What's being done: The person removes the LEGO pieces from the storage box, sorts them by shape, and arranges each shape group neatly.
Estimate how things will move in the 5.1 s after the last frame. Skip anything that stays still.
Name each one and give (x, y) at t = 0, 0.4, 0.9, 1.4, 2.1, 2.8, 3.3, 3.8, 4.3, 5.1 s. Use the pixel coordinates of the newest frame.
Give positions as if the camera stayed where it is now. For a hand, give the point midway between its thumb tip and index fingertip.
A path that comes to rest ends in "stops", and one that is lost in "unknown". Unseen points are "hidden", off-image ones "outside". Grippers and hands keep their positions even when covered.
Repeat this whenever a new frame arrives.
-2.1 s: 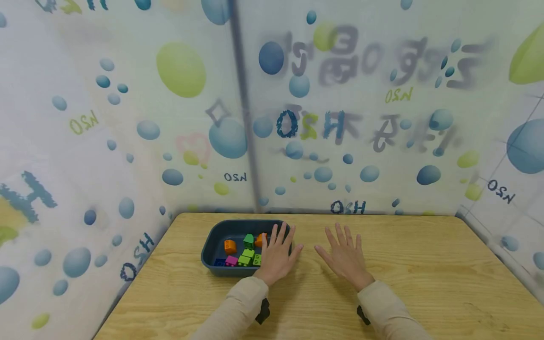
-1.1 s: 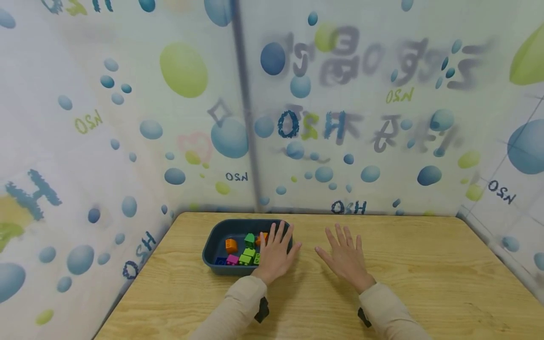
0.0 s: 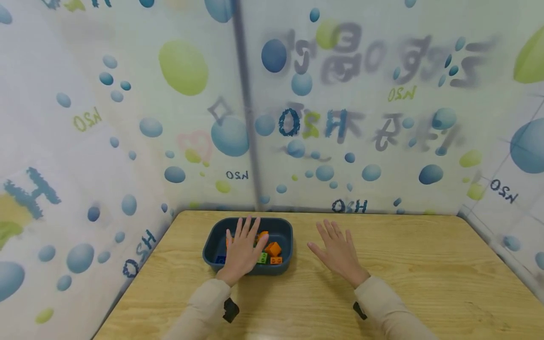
right hand: (308, 234) (299, 233) (289, 234) (275, 233) (265, 229) (257, 231) (255, 236) stops

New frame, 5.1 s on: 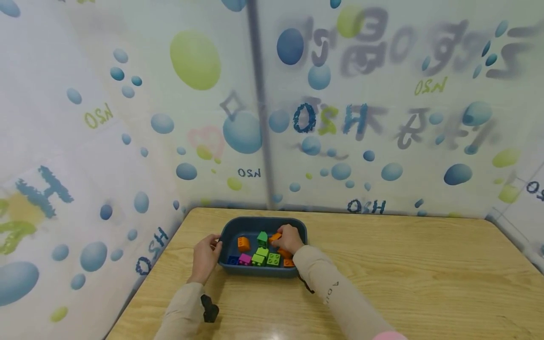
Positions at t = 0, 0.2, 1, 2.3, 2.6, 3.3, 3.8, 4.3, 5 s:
orange curved LEGO block: (275, 238) (276, 239) (275, 234) (254, 262) (247, 275) (243, 302) (242, 298) (240, 298) (238, 295)
right hand: (270, 238) (270, 239) (270, 233) (251, 260) (245, 272) (241, 300) stops

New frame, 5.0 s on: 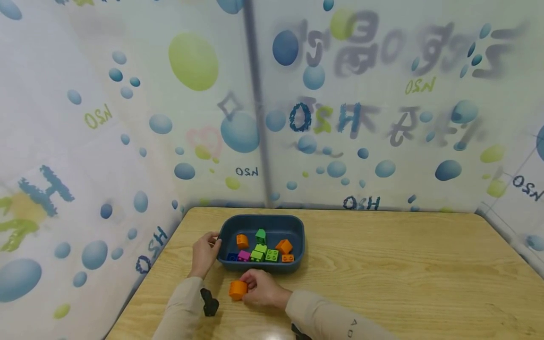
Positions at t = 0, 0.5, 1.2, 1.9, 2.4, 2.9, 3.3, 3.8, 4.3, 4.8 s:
right hand: (237, 292) (238, 292) (236, 293) (229, 292) (227, 291) (229, 290) (231, 290) (235, 271) (243, 247) (251, 232)

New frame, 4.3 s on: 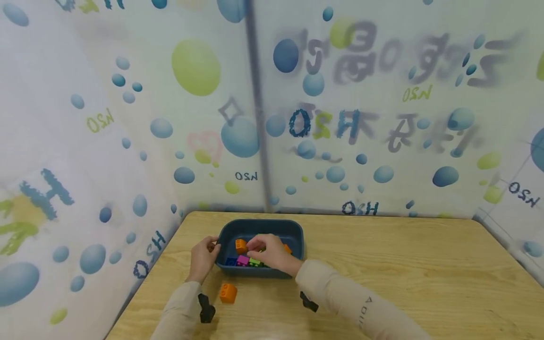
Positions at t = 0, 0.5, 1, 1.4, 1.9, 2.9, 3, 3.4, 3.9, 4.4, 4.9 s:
right hand: (243, 251) (250, 236) (252, 237) (252, 237) (254, 235) (253, 238) (253, 237) (252, 239) (252, 241) (253, 240) (249, 238)

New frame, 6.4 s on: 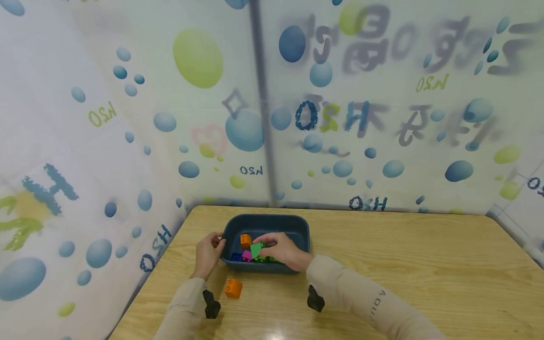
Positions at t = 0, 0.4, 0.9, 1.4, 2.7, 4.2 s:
green curved LEGO block: (257, 249) (256, 257) (254, 272) (256, 287) (256, 292) (257, 292)
right hand: (251, 248) (250, 256) (249, 270) (251, 284) (248, 291) (253, 289)

